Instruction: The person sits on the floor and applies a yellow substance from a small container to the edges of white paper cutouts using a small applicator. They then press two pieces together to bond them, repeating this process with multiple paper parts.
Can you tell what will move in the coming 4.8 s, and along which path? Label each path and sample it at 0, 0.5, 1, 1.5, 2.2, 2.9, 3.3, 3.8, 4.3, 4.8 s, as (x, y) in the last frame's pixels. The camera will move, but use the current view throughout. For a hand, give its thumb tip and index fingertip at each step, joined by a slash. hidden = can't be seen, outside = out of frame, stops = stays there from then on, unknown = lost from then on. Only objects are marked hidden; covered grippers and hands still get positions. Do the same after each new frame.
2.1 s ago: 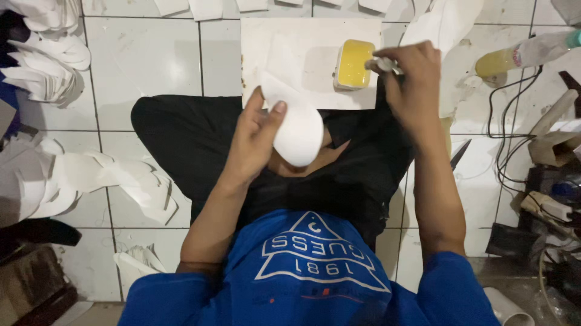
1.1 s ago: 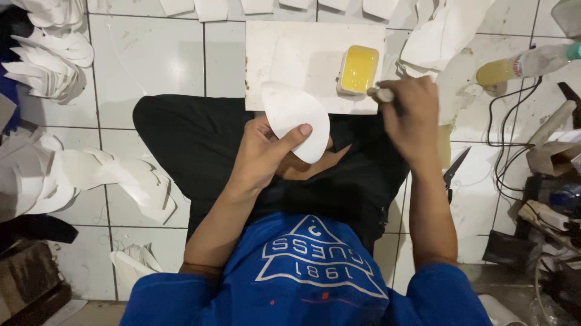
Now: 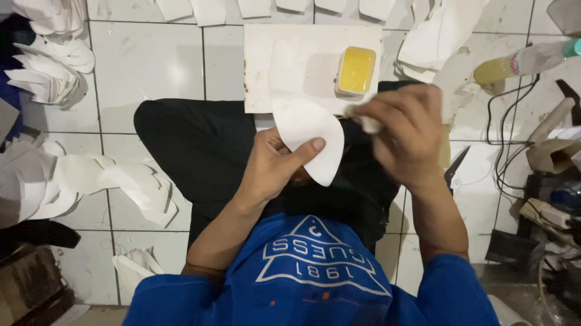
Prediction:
white paper cutout: (310, 134) (306, 129) (305, 128) (301, 115) (307, 125) (315, 127) (300, 110) (304, 107) (301, 94) (298, 81)
small whitish glue applicator: (362, 119) (363, 126) (361, 131) (372, 138) (357, 134) (361, 137) (346, 157) (347, 147) (349, 142) (346, 150)
left hand: (322, 144)/(320, 134) (316, 129)/(315, 124) (316, 131)/(312, 126) (319, 127)/(313, 113) (320, 142)/(319, 135) (331, 147)/(323, 126) (315, 126)/(309, 114) (317, 120)/(314, 108) (321, 108)/(315, 99) (316, 90)/(309, 82)
right hand: (373, 115)/(357, 108) (366, 123)/(359, 115) (371, 130)/(356, 118) (378, 126)/(367, 130) (370, 127)/(351, 125) (372, 127)/(354, 128) (353, 146)/(343, 151) (354, 145)/(341, 138) (353, 138)/(337, 137) (358, 145)/(337, 143)

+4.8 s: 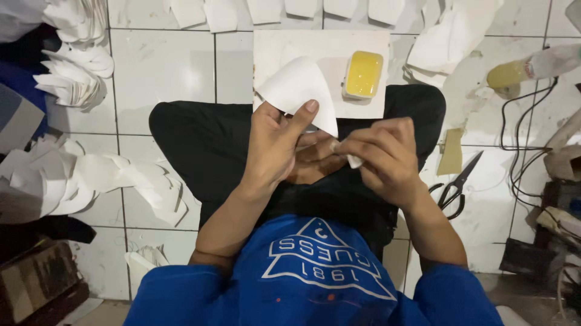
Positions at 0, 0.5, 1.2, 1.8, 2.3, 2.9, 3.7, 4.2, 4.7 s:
white paper cutout: (298, 88) (265, 31) outside outside outside hidden hidden hidden hidden
white paper cutout: (292, 49) (292, 49) (292, 49) (292, 49) (292, 49) (289, 80) (283, 105) (304, 131) (313, 160)
small whitish glue applicator: (346, 154) (424, 114) (426, 70) (426, 67) (393, 68) (360, 65) (368, 93) (382, 113) (363, 133)
left hand: (315, 96)/(310, 88) (268, 41)/(261, 32) outside outside (269, 6)/(272, 2) (294, 72)/(284, 63) (282, 92)/(284, 86) (315, 120)/(313, 104) (323, 143)/(327, 123)
right hand: (358, 150)/(337, 148) (419, 108)/(420, 110) (425, 68)/(422, 69) (425, 64)/(423, 64) (388, 65)/(395, 61) (363, 68)/(363, 63) (360, 100)/(367, 92) (363, 114)/(374, 103) (357, 133)/(355, 125)

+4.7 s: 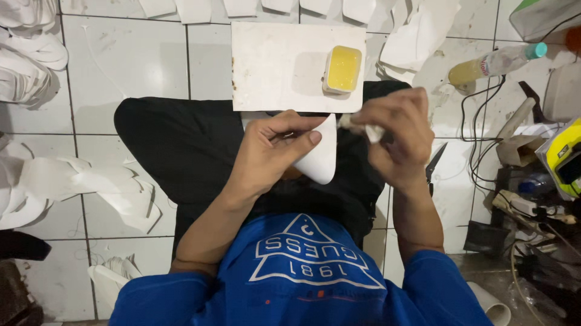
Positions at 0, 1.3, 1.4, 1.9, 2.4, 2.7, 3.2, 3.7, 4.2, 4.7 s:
white paper cutout: (319, 152) (325, 128) (325, 130) (326, 144) (320, 138) (322, 144) (322, 144) (291, 119) (287, 116) (295, 118)
small whitish glue applicator: (361, 127) (382, 132) (378, 135) (354, 128) (355, 128) (367, 127) (351, 139) (361, 66) (359, 73) (371, 108)
left hand: (322, 136)/(324, 117) (317, 114)/(319, 101) (316, 114)/(320, 108) (319, 125)/(324, 125) (305, 115)/(312, 118) (316, 122)/(320, 128) (310, 113)/(315, 115) (295, 124)/(292, 101) (292, 123)/(295, 119) (307, 128)/(300, 119)
right hand: (355, 127)/(353, 119) (374, 125)/(377, 122) (366, 128)/(373, 126) (361, 122)/(350, 118) (362, 123)/(351, 117) (363, 115)/(361, 111) (352, 130)/(342, 129) (365, 68)/(361, 61) (352, 74)/(358, 65) (363, 106)/(364, 102)

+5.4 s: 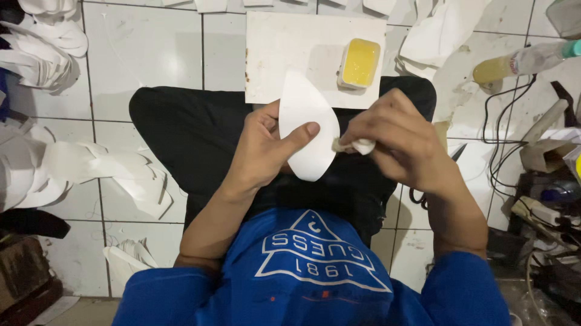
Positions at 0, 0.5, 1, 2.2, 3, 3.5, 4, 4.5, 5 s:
white paper cutout: (307, 125) (319, 135) (289, 105) (311, 126) (304, 113) (308, 117) (312, 117) (308, 110) (323, 138)
small whitish glue applicator: (354, 145) (362, 121) (408, 58) (372, 127) (350, 149) (352, 150) (354, 152) (350, 162) (383, 130)
left hand: (315, 126)/(315, 114) (328, 144)/(328, 123) (287, 91)/(290, 78) (323, 139)/(319, 121) (312, 127)/(310, 102) (322, 147)/(319, 114) (324, 146)/(325, 119) (319, 133)/(316, 104) (327, 173)/(332, 132)
right hand: (365, 133)/(343, 139) (372, 104)/(354, 110) (396, 57)/(403, 50) (363, 126)/(363, 122) (354, 137)/(344, 140) (358, 138)/(342, 139) (370, 138)/(347, 135) (355, 160)/(346, 156) (384, 133)/(380, 122)

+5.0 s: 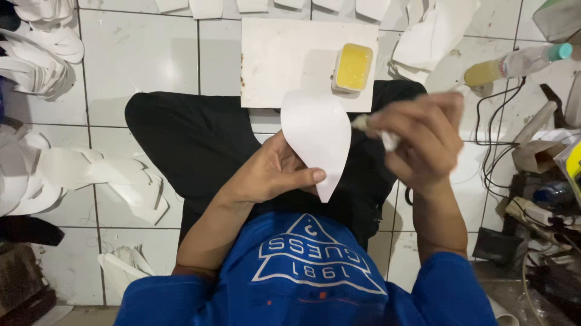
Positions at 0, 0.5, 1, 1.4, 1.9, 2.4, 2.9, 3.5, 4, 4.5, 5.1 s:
white paper cutout: (318, 140) (318, 150) (307, 51) outside outside outside outside outside hidden hidden hidden
small whitish glue applicator: (376, 130) (380, 111) (436, 68) (427, 61) (416, 58) (412, 60) (410, 60) (399, 49) (390, 29) (378, 24) (372, 30)
left hand: (322, 173)/(326, 133) (318, 180)/(329, 145) (315, 49)/(313, 30) outside outside outside outside (284, 67)/(287, 61) (289, 91)/(295, 88) (280, 94)/(282, 83) (276, 96)/(283, 103)
right hand: (377, 134)/(373, 123) (378, 119)/(376, 102) (432, 70)/(435, 67) (424, 64)/(426, 63) (411, 60)/(409, 59) (409, 61)/(408, 60) (406, 62)/(409, 60) (392, 47)/(399, 43) (384, 23)/(387, 26) (376, 20)/(376, 29) (371, 27)/(376, 36)

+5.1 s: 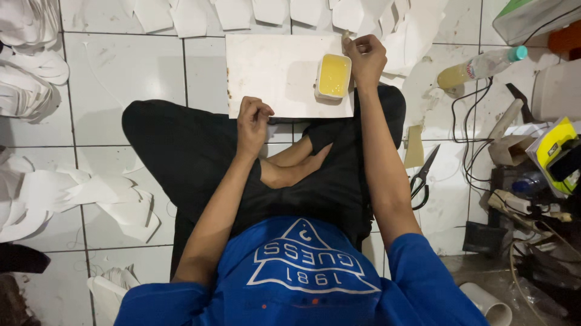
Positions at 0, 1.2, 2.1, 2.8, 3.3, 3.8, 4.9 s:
small whitish glue applicator: (350, 42) (356, 54) (346, 58) stops
left hand: (264, 106)/(271, 113) (271, 96)/(277, 112) (257, 98)/(261, 103) (262, 119)/(283, 145) (275, 139)/(256, 108) (214, 124)/(256, 75) (183, 173)/(247, 101)
right hand: (349, 39)/(353, 47) (366, 52)/(361, 51) (379, 54)/(375, 41) (275, 167)/(269, 148) (290, 162)/(259, 128) (303, 150)/(257, 85) (295, 141)/(304, 141)

